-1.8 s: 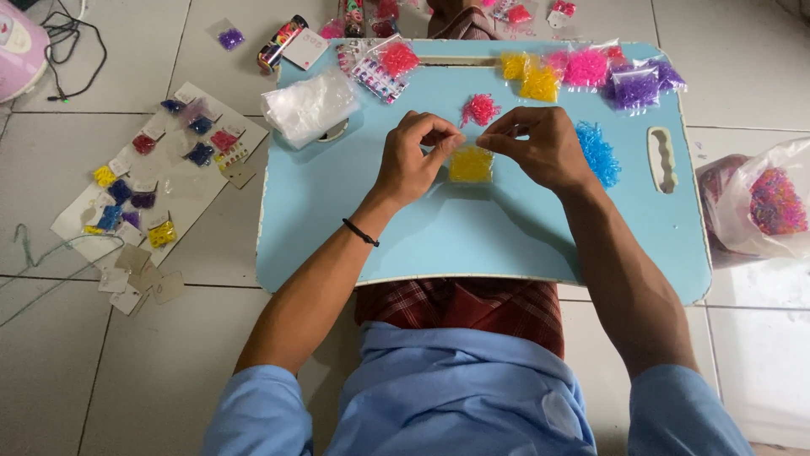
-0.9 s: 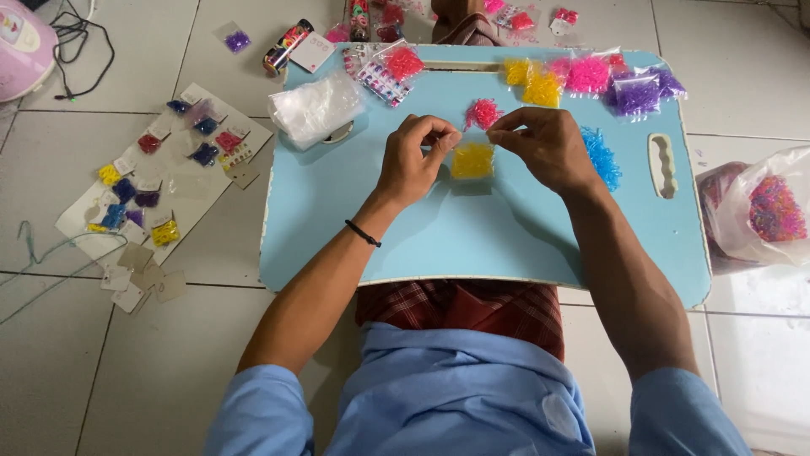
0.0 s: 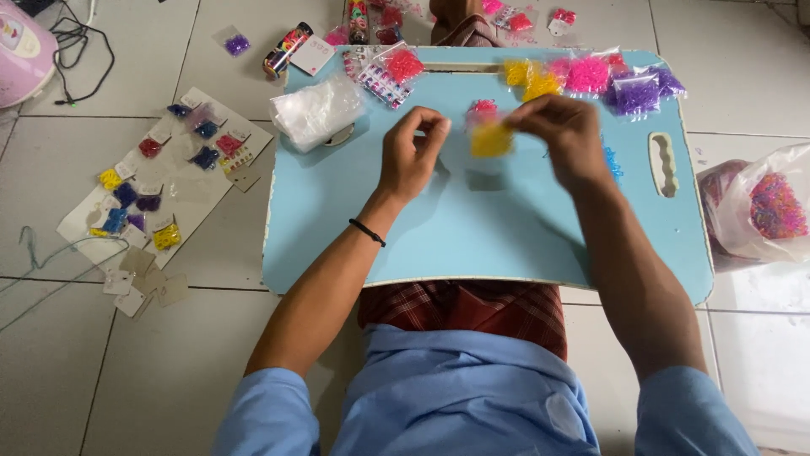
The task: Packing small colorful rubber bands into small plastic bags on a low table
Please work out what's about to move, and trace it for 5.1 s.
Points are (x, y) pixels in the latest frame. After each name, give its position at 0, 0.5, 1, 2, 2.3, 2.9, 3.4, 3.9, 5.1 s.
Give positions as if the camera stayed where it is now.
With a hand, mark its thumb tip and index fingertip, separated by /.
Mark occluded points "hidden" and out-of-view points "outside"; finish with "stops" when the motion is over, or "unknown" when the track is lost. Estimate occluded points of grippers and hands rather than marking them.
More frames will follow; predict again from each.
small bag of yellow rubber bands: (490, 137) (544, 95) (541, 92) (498, 72) (507, 63) (486, 75) (489, 76) (508, 72) (502, 70)
right hand: (513, 116)/(515, 114) (569, 75)/(575, 76) (558, 75)/(565, 72) (511, 44)/(522, 37) (526, 29)/(530, 29) (505, 49)/(510, 45) (507, 51)/(513, 50) (525, 50)/(536, 36) (510, 54)/(498, 28)

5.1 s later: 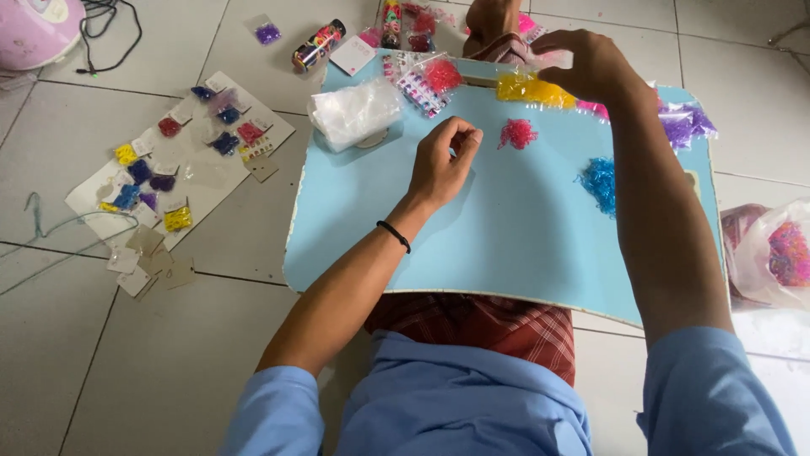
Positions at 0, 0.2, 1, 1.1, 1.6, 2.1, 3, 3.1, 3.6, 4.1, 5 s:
small clear plastic bag: hidden hidden hidden hidden hidden hidden (342, 111) (340, 112) (325, 75) (501, 222) (519, 169)
left hand: (479, 137)/(475, 144) (477, 139)/(474, 144) (478, 140)/(473, 147) (477, 140)/(473, 147) (479, 142)/(474, 148) (473, 133)/(472, 129) (324, 101)/(310, 94) (315, 96)/(313, 96) (302, 82)/(308, 63) (508, 190)/(513, 186) (512, 159)/(512, 157)
right hand: (545, 74)/(537, 49) (533, 84)/(527, 61) (510, 83)/(518, 50) (512, 83)/(519, 54) (515, 72)/(524, 41) (509, 199)/(513, 190) (499, 222)/(526, 245) (500, 223)/(527, 244) (499, 225)/(524, 241) (529, 216)/(508, 203) (538, 178)/(550, 159)

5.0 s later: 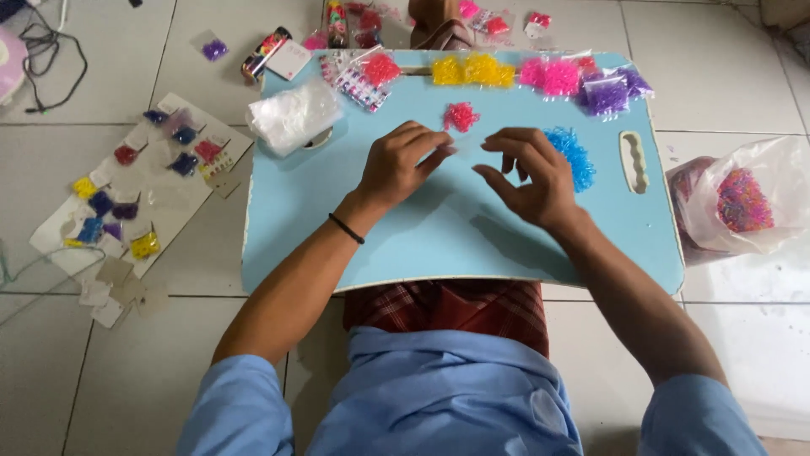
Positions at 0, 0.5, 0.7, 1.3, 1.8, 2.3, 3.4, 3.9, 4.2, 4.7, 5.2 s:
small clear plastic bag: (458, 155) (443, 164) (443, 179) hidden hidden hidden (453, 178) (451, 171) (452, 173) (434, 146) (427, 145)
pile of blue rubber bands: (570, 158) (570, 158) (570, 158) (570, 158) (570, 158) (570, 158) (570, 158) (560, 156) (543, 160) (488, 208) (482, 207)
left hand: (450, 146)/(450, 143) (453, 156)/(460, 127) (463, 171)/(473, 136) (456, 160)/(459, 155) (454, 159)/(460, 158) (459, 160)/(455, 166) (455, 185)/(463, 168) (458, 176)/(462, 162) (460, 177)/(464, 165) (450, 154)/(448, 141) (442, 147)/(441, 138)
right hand: (479, 161)/(485, 141) (455, 164)/(447, 155) (448, 188)/(437, 163) (450, 226)/(434, 187) (448, 223)/(447, 190) (439, 225)/(452, 199) (494, 182)/(491, 165) (541, 180)/(569, 117) (518, 174)/(526, 125) (467, 205)/(457, 185) (551, 159)/(554, 138)

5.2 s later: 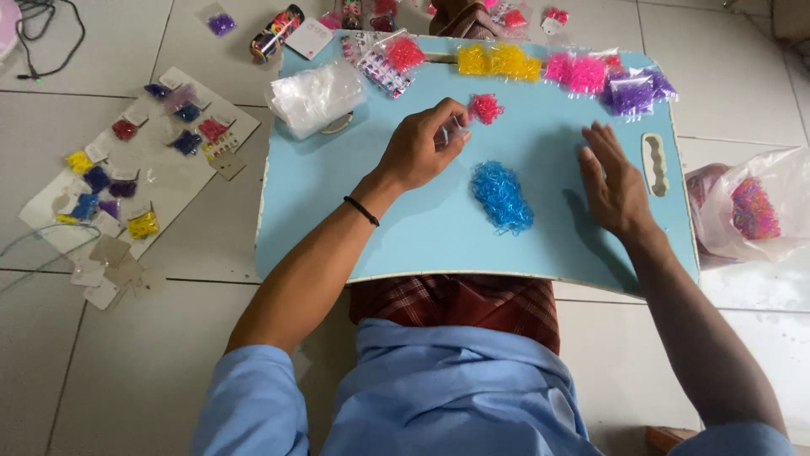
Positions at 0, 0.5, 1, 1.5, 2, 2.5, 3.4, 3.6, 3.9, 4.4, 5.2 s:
small clear plastic bag: (449, 130) (451, 130) (453, 133) (452, 137) (454, 135) (452, 134) (452, 140) (453, 138) (454, 141) (459, 146) (465, 157)
left hand: (464, 134)/(464, 124) (466, 135)/(465, 126) (468, 139)/(466, 129) (468, 140)/(467, 128) (467, 139)/(467, 128) (466, 141)/(466, 131) (466, 142)/(465, 134) (468, 142)/(466, 135) (468, 144)/(467, 134) (474, 152)/(474, 140) (487, 171)/(483, 149)
right hand: (573, 151)/(573, 131) (474, 211)/(489, 156) (469, 191)/(462, 184) (471, 189)/(469, 180) (477, 190)/(469, 178) (506, 173)/(503, 152) (518, 171)/(516, 165) (519, 171)/(518, 166) (521, 173)/(519, 162) (513, 177)/(514, 169) (515, 175)/(515, 171)

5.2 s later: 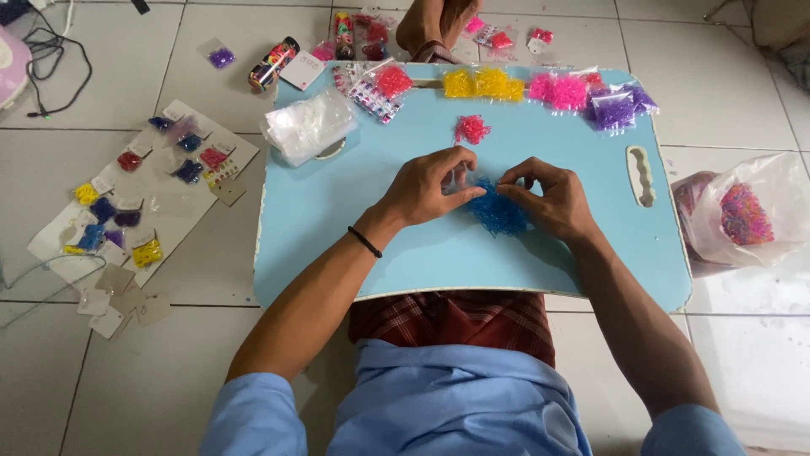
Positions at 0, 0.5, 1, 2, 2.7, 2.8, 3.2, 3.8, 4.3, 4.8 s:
small clear plastic bag: (456, 179) (456, 177) (452, 177) (452, 176) (448, 181) (446, 181) (453, 170) (472, 159) (467, 149) (467, 168)
left hand: (478, 191)/(472, 169) (478, 190)/(471, 167) (481, 190)/(467, 169) (479, 190)/(468, 170) (475, 189)/(467, 171) (476, 191)/(467, 170) (463, 188)/(466, 160) (450, 159)/(456, 146) (445, 143)/(434, 122) (461, 154)/(432, 107)
right hand: (507, 192)/(506, 189) (506, 195)/(499, 185) (506, 192)/(495, 191) (510, 185)/(508, 179) (458, 179)/(448, 173) (456, 183)/(446, 177) (483, 169)/(479, 164) (514, 154)/(499, 153) (505, 153)/(495, 150) (497, 165)/(486, 163)

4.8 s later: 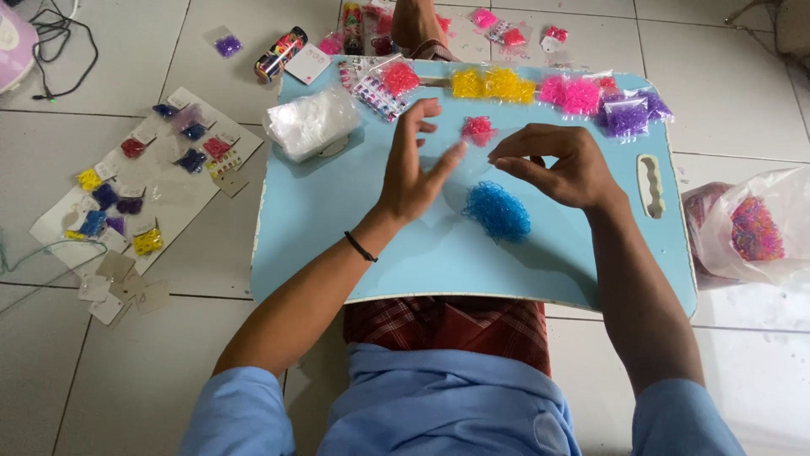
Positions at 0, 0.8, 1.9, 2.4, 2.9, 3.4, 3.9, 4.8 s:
small clear plastic bag: (473, 165) (460, 174) (461, 173) (459, 171) (457, 173) (456, 175) (465, 197) (464, 185)
left hand: (467, 150)/(440, 101) (476, 179)/(479, 155) (477, 179)/(477, 159) (474, 182)/(478, 155) (474, 184)/(477, 158) (471, 188)/(477, 160) (481, 199)/(485, 170) (476, 201)/(483, 164)
right hand: (504, 163)/(493, 160) (517, 172)/(511, 159) (510, 175)/(506, 166) (508, 175)/(498, 163) (503, 168)/(501, 159) (512, 154)/(511, 150) (473, 186)/(468, 181) (464, 191)/(458, 190)

